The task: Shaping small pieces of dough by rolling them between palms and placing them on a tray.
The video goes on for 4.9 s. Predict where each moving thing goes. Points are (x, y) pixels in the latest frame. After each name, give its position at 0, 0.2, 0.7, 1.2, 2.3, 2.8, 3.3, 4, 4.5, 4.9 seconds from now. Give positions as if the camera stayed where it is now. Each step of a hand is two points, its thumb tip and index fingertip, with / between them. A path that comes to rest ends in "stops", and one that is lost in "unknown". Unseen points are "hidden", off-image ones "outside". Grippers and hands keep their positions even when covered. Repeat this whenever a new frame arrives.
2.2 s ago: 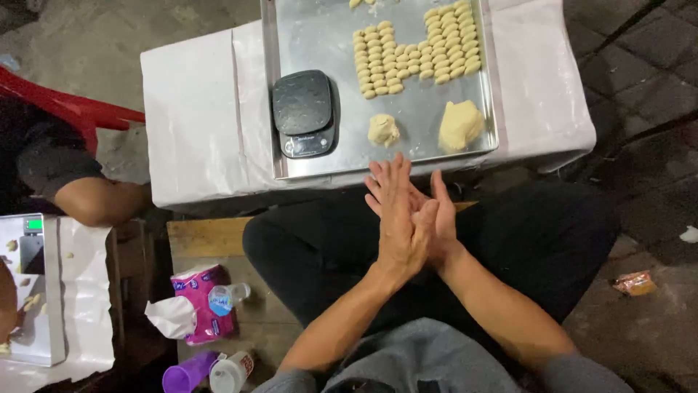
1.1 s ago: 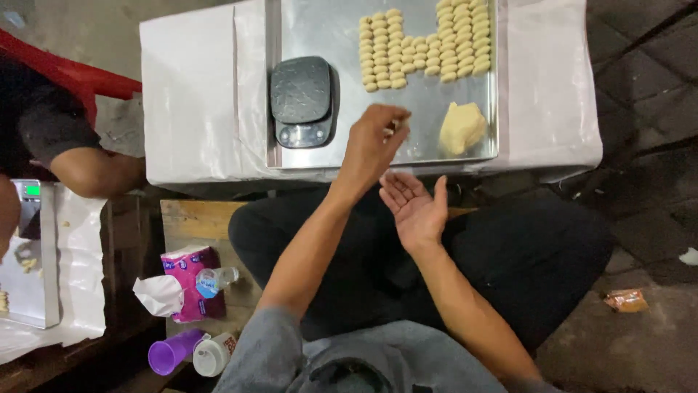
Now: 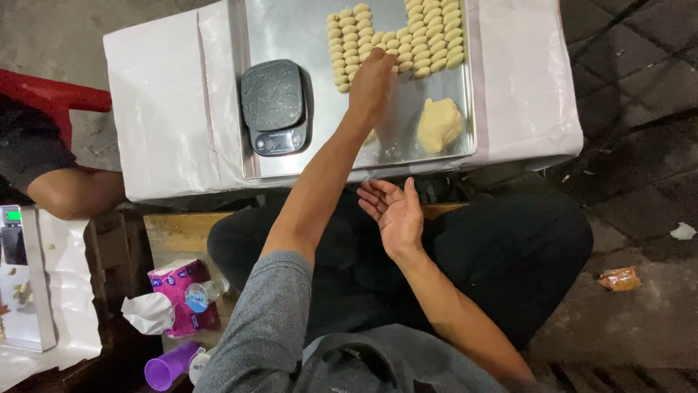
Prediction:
small dough piece: hidden hidden hidden (353, 127) (335, 119) (280, 95) (348, 136) (353, 133) (348, 141) hidden
left hand: (387, 74)/(388, 79) (369, 72)/(372, 53) (336, 153)/(323, 118) (346, 149)/(341, 122) (334, 118)/(335, 113) (280, 102)/(275, 94) (352, 146)/(344, 132) (354, 136)/(352, 130) (346, 131)/(355, 139) (351, 139)/(367, 130)
right hand: (411, 180)/(373, 182) (396, 180)/(374, 182) (356, 136)/(363, 115) (357, 132)/(355, 122) (361, 132)/(366, 118) (371, 122)/(369, 119) (353, 138)/(356, 132) (356, 134)/(360, 131) (347, 144)/(348, 130) (338, 134)/(340, 93)

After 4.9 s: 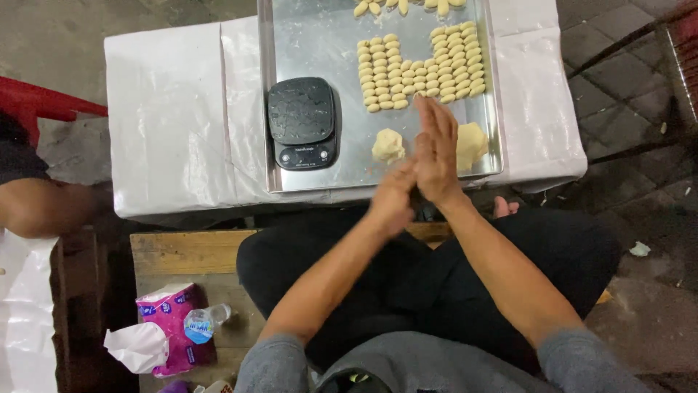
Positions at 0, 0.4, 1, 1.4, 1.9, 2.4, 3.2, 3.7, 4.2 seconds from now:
left hand: (415, 149)/(425, 143) (381, 172)/(398, 156) (396, 187)/(423, 182) (404, 248)/(435, 238) (427, 309)/(462, 302) outside/(617, 360) outside (616, 335)/(602, 238) (541, 238)/(532, 200)
right hand: (415, 142)/(416, 104) (382, 172)/(391, 111) (391, 234)/(404, 165) (380, 289)/(403, 244) outside/(483, 314) (593, 355)/(631, 337) outside (640, 277)/(618, 200) (569, 217)/(556, 172)

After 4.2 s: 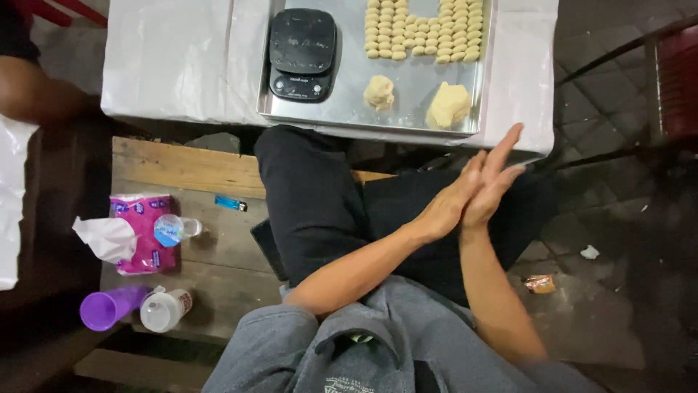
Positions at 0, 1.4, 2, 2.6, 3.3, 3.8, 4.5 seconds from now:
small dough piece: hidden hidden hidden (393, 100) (391, 106) (317, 50) (404, 158)
left hand: (495, 181)/(496, 153) (423, 60)/(429, 59) (385, 108)/(387, 71) (375, 107)/(390, 85) (390, 104)/(388, 98) (317, 54)/(312, 55) (396, 153)/(399, 152)
right hand: (522, 168)/(521, 130) (506, 125)/(507, 111) (399, 103)/(412, 90) (388, 102)/(393, 97) (399, 118)/(403, 108) (403, 161)/(400, 159) (406, 162)/(411, 148)

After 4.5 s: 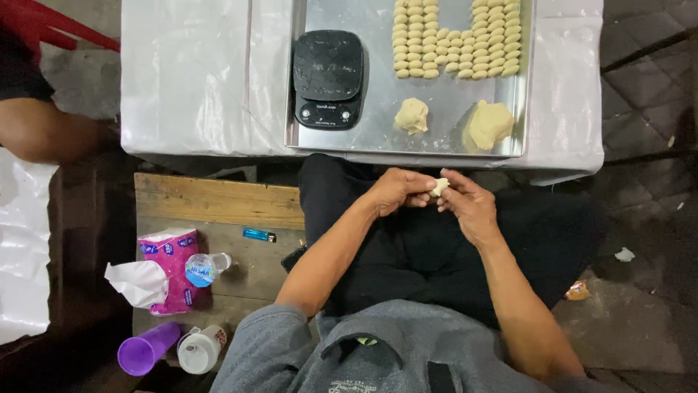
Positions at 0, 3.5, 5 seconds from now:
small dough piece: (440, 187) hidden (459, 92)
left hand: (432, 184)/(433, 181) (436, 218)/(447, 183) (458, 100)/(458, 94)
right hand: (442, 191)/(445, 175) (463, 223)/(476, 167) (568, 182)/(544, 159)

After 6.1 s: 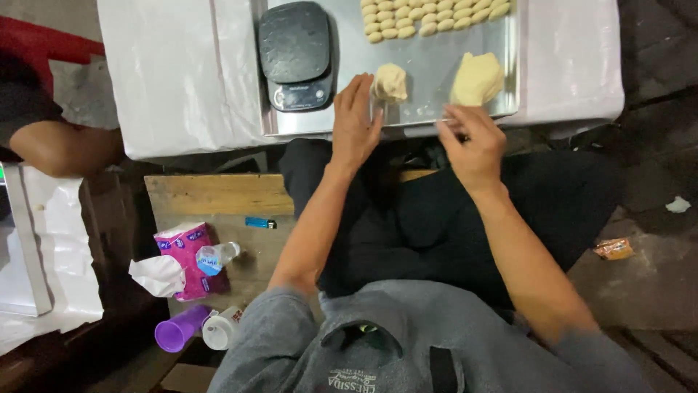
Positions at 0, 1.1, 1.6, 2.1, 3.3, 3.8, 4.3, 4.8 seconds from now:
large dough lump: (478, 80) (478, 80) (478, 80) (464, 82) (364, 92) stops
small dough piece: hidden (392, 105) (355, 95) (303, 56) (321, 85) (361, 115) (404, 146) (431, 145)
left hand: (376, 107)/(371, 77) (378, 109)/(389, 75) (366, 89)/(360, 78) (307, 63)/(293, 54) (319, 93)/(314, 85) (376, 150)/(374, 141) (381, 125)/(378, 119) (387, 126)/(377, 92)
right hand: (440, 119)/(446, 106) (391, 109)/(391, 104) (417, 97)/(422, 75) (450, 102)/(476, 62) (356, 104)/(369, 79) (372, 139)/(376, 129) (408, 143)/(411, 132) (438, 145)/(447, 121)

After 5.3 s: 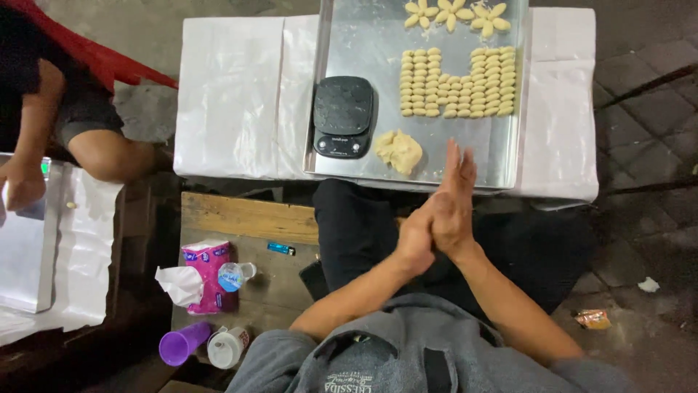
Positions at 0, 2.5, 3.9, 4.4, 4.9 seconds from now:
left hand: (430, 201)/(440, 193) (400, 207)/(426, 197) (447, 204)/(432, 170) (485, 197)/(457, 156) (486, 229)/(482, 212)
right hand: (433, 201)/(447, 156) (418, 229)/(424, 169) (445, 203)/(448, 161) (480, 185)/(444, 167) (526, 189)/(468, 164)

